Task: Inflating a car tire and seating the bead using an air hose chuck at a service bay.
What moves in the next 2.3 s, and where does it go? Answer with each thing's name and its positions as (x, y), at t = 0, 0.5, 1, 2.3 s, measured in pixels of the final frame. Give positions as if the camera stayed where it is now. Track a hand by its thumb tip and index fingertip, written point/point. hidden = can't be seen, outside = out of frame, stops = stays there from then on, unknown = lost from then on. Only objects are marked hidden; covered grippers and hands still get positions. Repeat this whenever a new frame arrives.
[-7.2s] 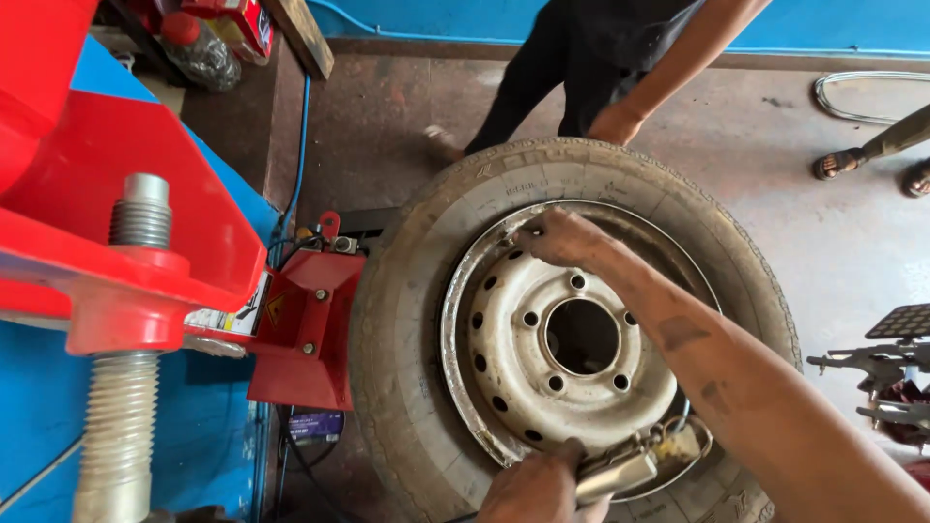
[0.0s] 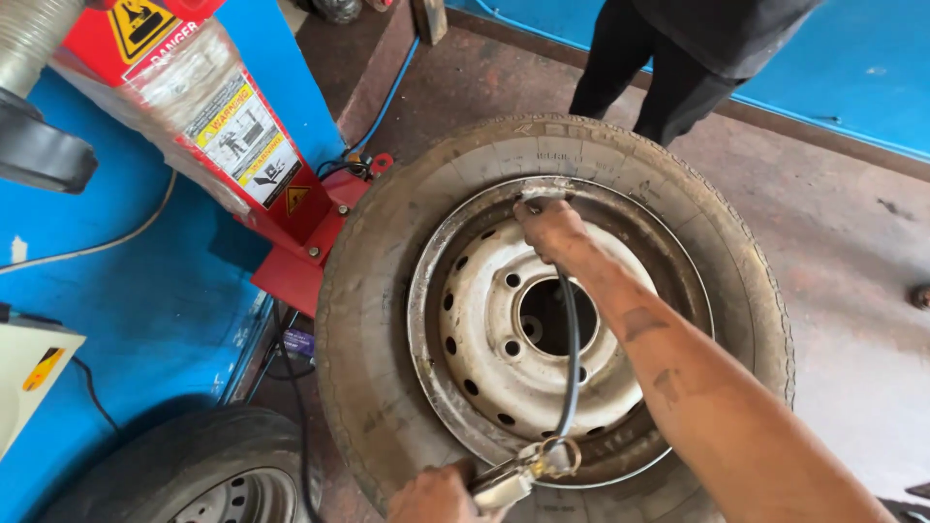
tire inflator with metal handle and black air hose: (568, 407) (544, 391) (542, 402) hidden
right hand: (512, 207)/(517, 216) (512, 199)/(517, 197) (507, 206)/(512, 204) unknown

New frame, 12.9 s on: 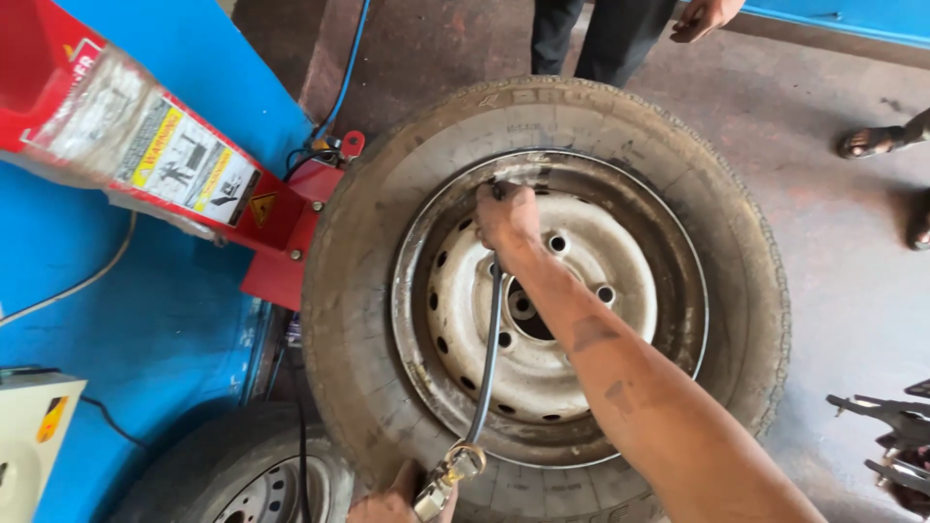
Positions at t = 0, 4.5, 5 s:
tire inflator with metal handle and black air hose: (482, 407) (488, 396) (483, 387)

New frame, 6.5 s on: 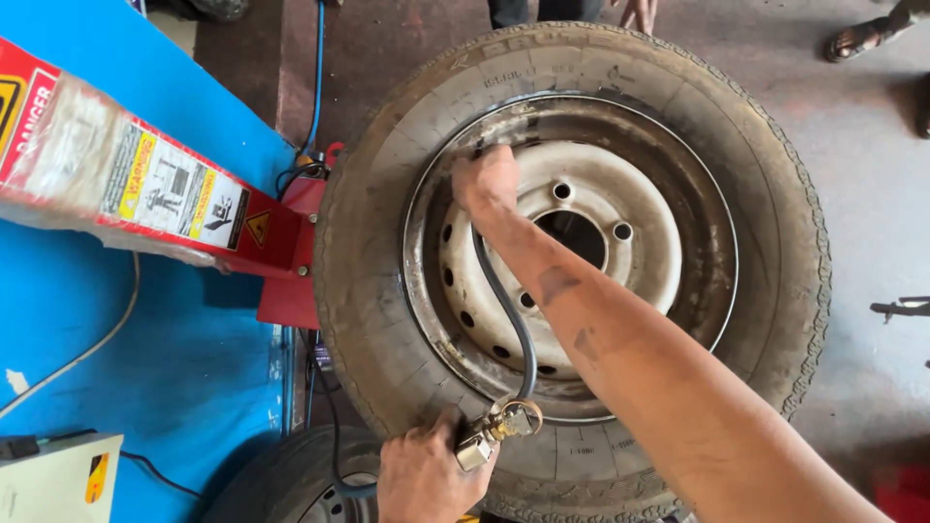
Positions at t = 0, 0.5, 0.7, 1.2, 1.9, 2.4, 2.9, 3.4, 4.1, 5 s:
tire inflator with metal handle and black air hose: (529, 356) (524, 352) (521, 350) (518, 344) (515, 336) (508, 325) (505, 327) (505, 331) (505, 325) (507, 320)
left hand: (491, 441)/(460, 429) (486, 435)/(455, 428) (482, 433)/(451, 426) (481, 432)/(447, 425) (475, 432)/(438, 421) (469, 434)/(431, 423) (468, 436)/(430, 419) (469, 437)/(431, 422) (466, 429)/(424, 407) (469, 430)/(430, 417)
right hand: (461, 158)/(479, 159) (458, 154)/(474, 161) (456, 158)/(469, 158) (456, 148)/(475, 152) (455, 152)/(464, 158) (445, 143)/(459, 150) (439, 151)/(456, 154) (441, 154)/(460, 157) (439, 143)/(459, 152) (440, 143)/(456, 151)

